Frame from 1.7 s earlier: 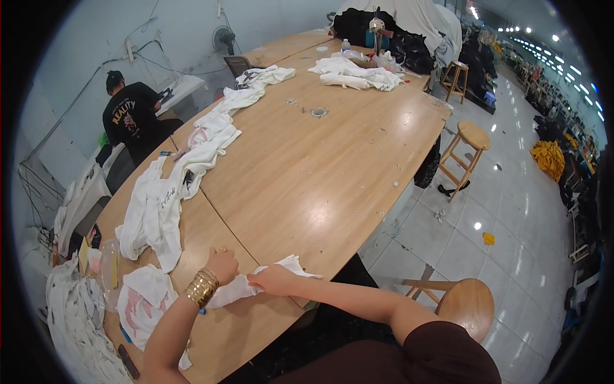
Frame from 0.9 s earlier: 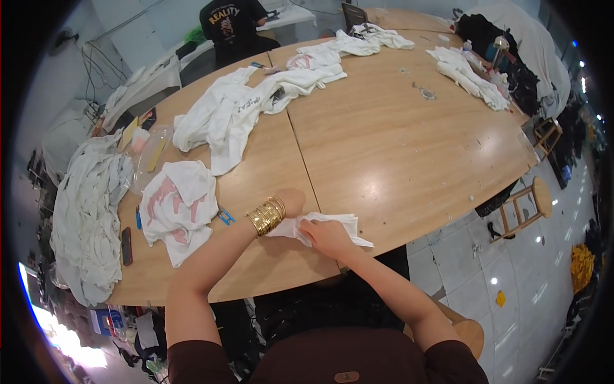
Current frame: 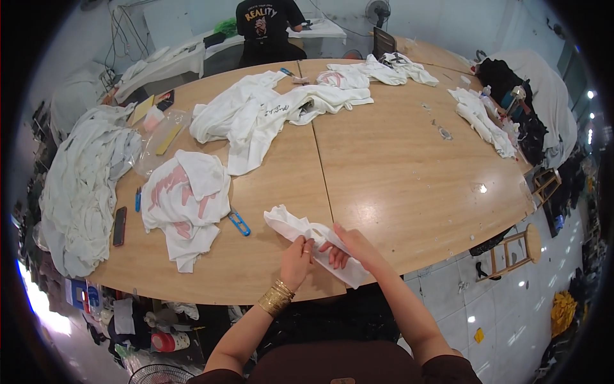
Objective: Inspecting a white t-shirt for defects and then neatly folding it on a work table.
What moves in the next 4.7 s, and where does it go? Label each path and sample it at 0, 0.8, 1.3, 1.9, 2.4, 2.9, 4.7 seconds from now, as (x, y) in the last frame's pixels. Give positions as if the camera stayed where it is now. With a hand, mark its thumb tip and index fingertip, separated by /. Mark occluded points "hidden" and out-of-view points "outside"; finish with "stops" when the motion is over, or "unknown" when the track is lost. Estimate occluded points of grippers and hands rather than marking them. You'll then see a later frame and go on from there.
rolled white cloth bundle: (317, 243) (318, 253) (329, 260) (338, 273) (337, 267) (340, 270) (402, 222)
left hand: (313, 243)/(311, 248) (320, 258)/(320, 266) (317, 262)/(319, 268) (332, 264)/(331, 265) (321, 261)/(325, 270) (326, 270)/(323, 273) (299, 263)/(297, 242)
right hand: (335, 226)/(323, 247) (325, 266)/(333, 263) (385, 212)/(384, 229) (325, 208)/(320, 219) (329, 274)/(330, 265) (332, 275)/(331, 271) (411, 234)/(419, 213)

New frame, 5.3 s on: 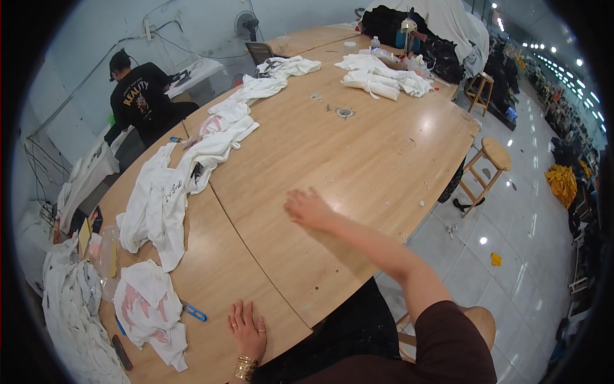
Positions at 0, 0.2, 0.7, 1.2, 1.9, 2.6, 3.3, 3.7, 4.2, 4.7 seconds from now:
white fabric scrap with pink print: (149, 307) (149, 307) (149, 307) (137, 307) (145, 350) stops
white t-shirt with pink lettering: (144, 200) (144, 200) (144, 200) (144, 200) (144, 200) (144, 200) (205, 200) (241, 244) (242, 247) (296, 291)
left hand: (260, 320)/(248, 304) (259, 323)/(247, 307) (180, 329)/(156, 331) (135, 318)/(123, 311) (157, 351)/(134, 347) (170, 285)/(157, 274) (249, 236)/(242, 224) (226, 320)/(226, 315) (203, 243)/(196, 238) (278, 243)/(279, 243)
right hand: (291, 216)/(286, 202) (270, 226)/(265, 214) (283, 217)/(277, 204) (288, 211)/(283, 200) (273, 210)/(269, 198) (260, 219)/(258, 204) (260, 223)/(259, 207) (312, 229)/(311, 223) (310, 251)/(308, 249) (321, 307)/(311, 292)

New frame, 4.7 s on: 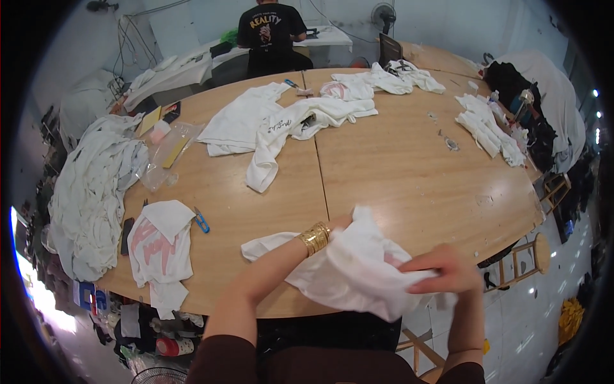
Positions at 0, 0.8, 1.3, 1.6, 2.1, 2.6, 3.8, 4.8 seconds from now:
white t-shirt with pink lettering: (355, 269) (341, 187) (347, 216) (350, 218) (349, 215) (347, 227) (340, 225) (340, 233)
left hand: (361, 221)/(358, 222) (215, 221)/(218, 215) (240, 262)/(238, 261) (239, 265)/(238, 268) (238, 264)/(236, 270) (237, 295)/(236, 298) (315, 309)/(319, 294) (305, 314)/(310, 300)
right hand: (407, 287)/(402, 271) (459, 247)/(456, 241) (438, 279)/(438, 279) (432, 295)/(428, 291) (429, 302)/(424, 301) (453, 287)/(448, 284) (432, 228)/(429, 229) (432, 250)/(439, 249)

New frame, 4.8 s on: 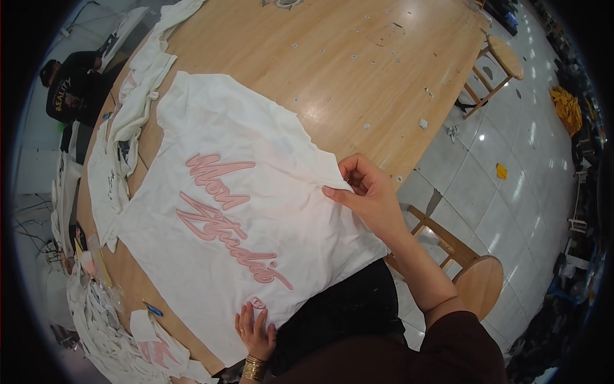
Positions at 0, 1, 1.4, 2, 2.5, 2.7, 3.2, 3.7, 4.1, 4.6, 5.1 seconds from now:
left hand: (272, 324)/(263, 310) (272, 323)/(265, 310) (271, 323)/(263, 309) (268, 298)/(260, 286) (307, 194)/(313, 195) (308, 193)/(314, 196) (311, 196)/(315, 199) (315, 198)/(314, 199) (316, 199)/(314, 200) unknown
right hand: (326, 192)/(339, 178) (345, 167)/(339, 171) (351, 165)/(337, 172) (334, 186)/(329, 178) (327, 196)/(325, 186) (328, 196)/(327, 188) (329, 199)/(328, 191) stops

